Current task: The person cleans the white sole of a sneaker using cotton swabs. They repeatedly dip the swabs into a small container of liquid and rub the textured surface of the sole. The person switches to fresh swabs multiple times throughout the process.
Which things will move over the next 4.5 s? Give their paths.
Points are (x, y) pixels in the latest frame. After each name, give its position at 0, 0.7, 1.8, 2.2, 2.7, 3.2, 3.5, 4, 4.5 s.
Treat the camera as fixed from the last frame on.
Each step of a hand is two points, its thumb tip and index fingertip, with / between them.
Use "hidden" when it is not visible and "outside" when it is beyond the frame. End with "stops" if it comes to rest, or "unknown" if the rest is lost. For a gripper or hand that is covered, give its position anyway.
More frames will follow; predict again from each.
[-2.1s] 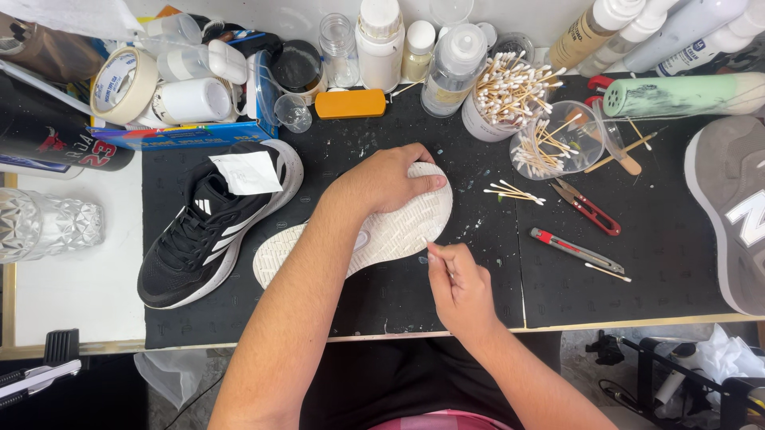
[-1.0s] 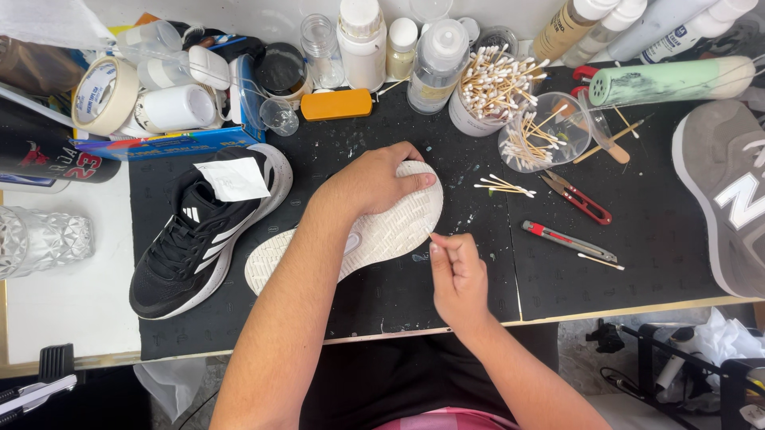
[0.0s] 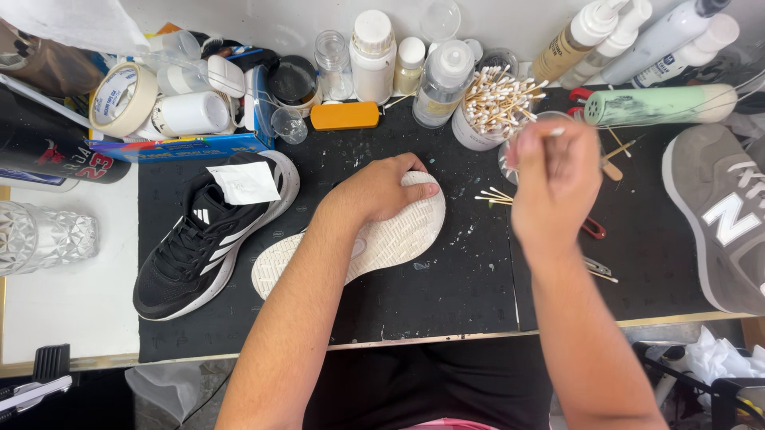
wooden cotton swab: (540, 135) (500, 62) (430, 258) (428, 265) (428, 258) (429, 264) (427, 265) (426, 263) (430, 250)
right hand: (525, 134)/(534, 139) (485, 53)/(492, 65) (427, 265)/(424, 259) (425, 269)/(425, 266) (423, 267)/(422, 263) (427, 267)/(425, 266) (423, 271)/(422, 266) (423, 267)/(424, 266) (426, 259)/(426, 256)

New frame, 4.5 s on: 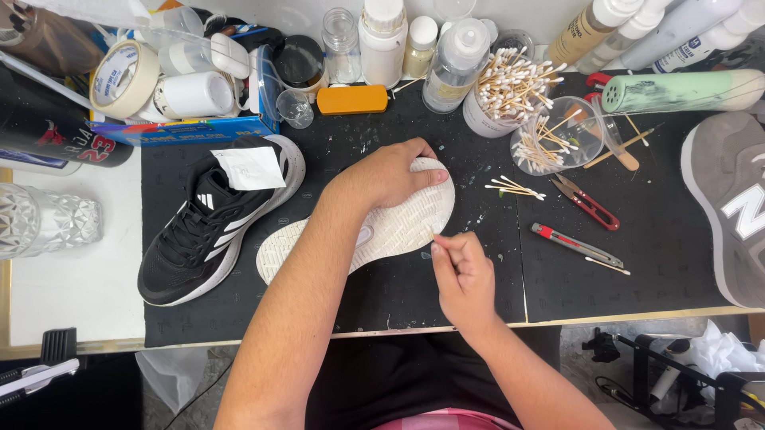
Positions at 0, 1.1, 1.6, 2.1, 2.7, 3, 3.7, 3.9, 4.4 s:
wooden cotton swab: (440, 242) (490, 215) (512, 50) (460, 220) (435, 256) (434, 253) (433, 258) (433, 249) (438, 251)
right hand: (436, 252)/(436, 249) (492, 214)/(491, 208) (498, 38)/(501, 40) (456, 227)/(455, 211) (429, 260)/(431, 252) (427, 256)/(429, 253) (427, 258)/(429, 256) (426, 255)/(428, 252) (434, 255)/(434, 242)

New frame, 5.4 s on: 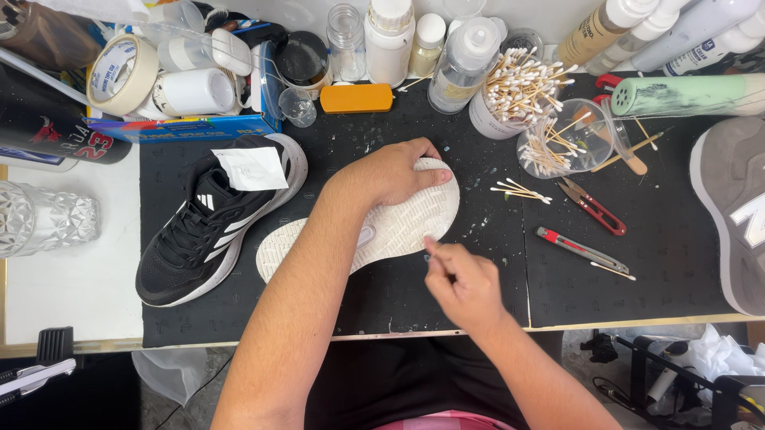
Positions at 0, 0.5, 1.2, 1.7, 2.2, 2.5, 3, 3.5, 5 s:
sneaker with white sole: (365, 229) (365, 230) (363, 230) (363, 230) (364, 232) (362, 233) (357, 234) (359, 235) (352, 219)
wooden cotton swab: (442, 265) (447, 259) (479, 243) (497, 202) (543, 129) hidden hidden hidden hidden
right hand: (432, 257)/(428, 242) (432, 257)/(430, 244) (477, 246)/(473, 239) (495, 204)/(503, 197) (528, 135)/(530, 133) (565, 104)/(567, 100) (557, 147)/(562, 134) (510, 200)/(507, 188) (496, 184)/(496, 180)

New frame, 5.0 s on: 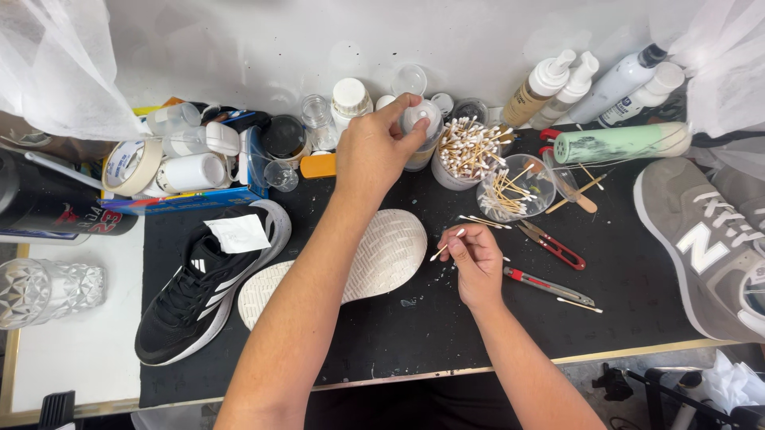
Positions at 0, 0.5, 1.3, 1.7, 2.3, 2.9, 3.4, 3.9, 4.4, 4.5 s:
sneaker with white sole: (336, 270) (336, 270) (336, 270) (336, 270) (336, 270) (336, 270) (339, 286) stops
wooden cotton swab: (447, 245) (447, 245) (440, 252) (438, 255) (438, 257) (442, 258) (446, 254) (446, 126) (444, 127) (448, 136)
left hand: (427, 126)/(416, 100) (425, 127)/(416, 102) (402, 167)/(430, 123) (351, 359)/(424, 306) (385, 395)/(427, 336) (325, 364)/(347, 306) (406, 260)/(403, 219) (415, 241)/(411, 224) stops
right hand: (454, 241)/(455, 237) (454, 240)/(455, 238) (449, 247)/(444, 243) (445, 246)/(442, 249) (444, 249)/(440, 251) (448, 250)/(445, 253) (449, 249)/(457, 247) (448, 130)/(460, 131) (445, 126)/(459, 136) (448, 135)/(463, 144)

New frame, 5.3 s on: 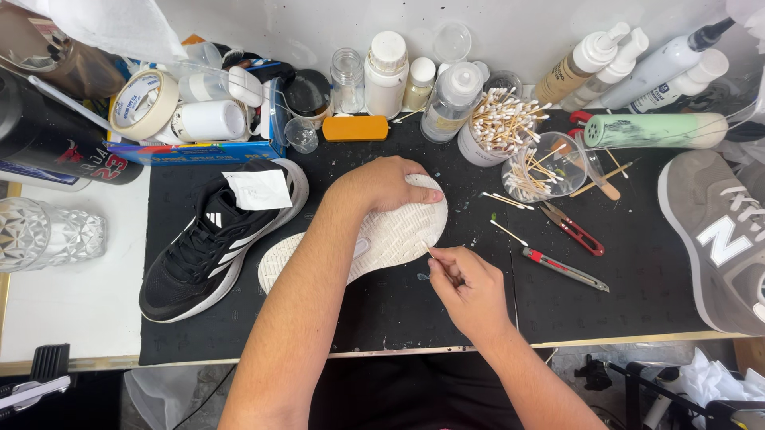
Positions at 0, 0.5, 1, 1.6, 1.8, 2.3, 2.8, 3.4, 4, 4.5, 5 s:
wooden cotton swab: (436, 260) (432, 263) (430, 260) (428, 263) (427, 266) (426, 262) (426, 269) (458, 229) (494, 78) (431, 262) (425, 269)
right hand: (431, 264)/(431, 253) (425, 263)/(427, 260) (423, 261)/(425, 259) (420, 263)/(424, 261) (420, 266)/(424, 264) (418, 264)/(423, 263) (418, 265)/(423, 266) (449, 224)/(450, 219) (486, 77)/(497, 85) (422, 265)/(423, 255) (418, 271)/(417, 261)

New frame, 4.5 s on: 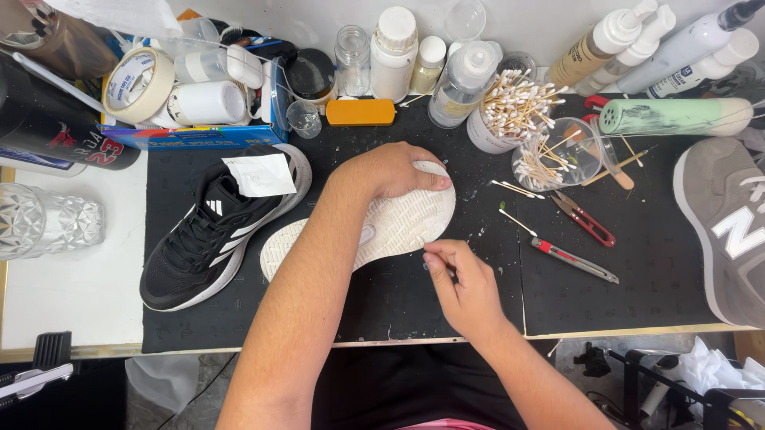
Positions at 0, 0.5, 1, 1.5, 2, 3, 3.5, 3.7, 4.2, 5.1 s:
wooden cotton swab: (438, 256) (432, 262) (431, 250) (430, 264) (430, 257) (430, 266) (426, 262) (427, 267) stops
left hand: (449, 188)/(439, 170) (450, 189)/(440, 172) (449, 189)/(440, 171) (449, 189)/(440, 171) (450, 189)/(441, 158) (453, 190)/(430, 150) (452, 189)/(432, 160) stops
right hand: (429, 259)/(430, 249) (425, 265)/(424, 254) (422, 254)/(422, 248) (422, 266)/(422, 260) (421, 259)/(421, 254) (420, 265)/(421, 261) (415, 259)/(418, 259) (417, 265)/(418, 262) (412, 259)/(416, 262) (418, 269)/(422, 251)

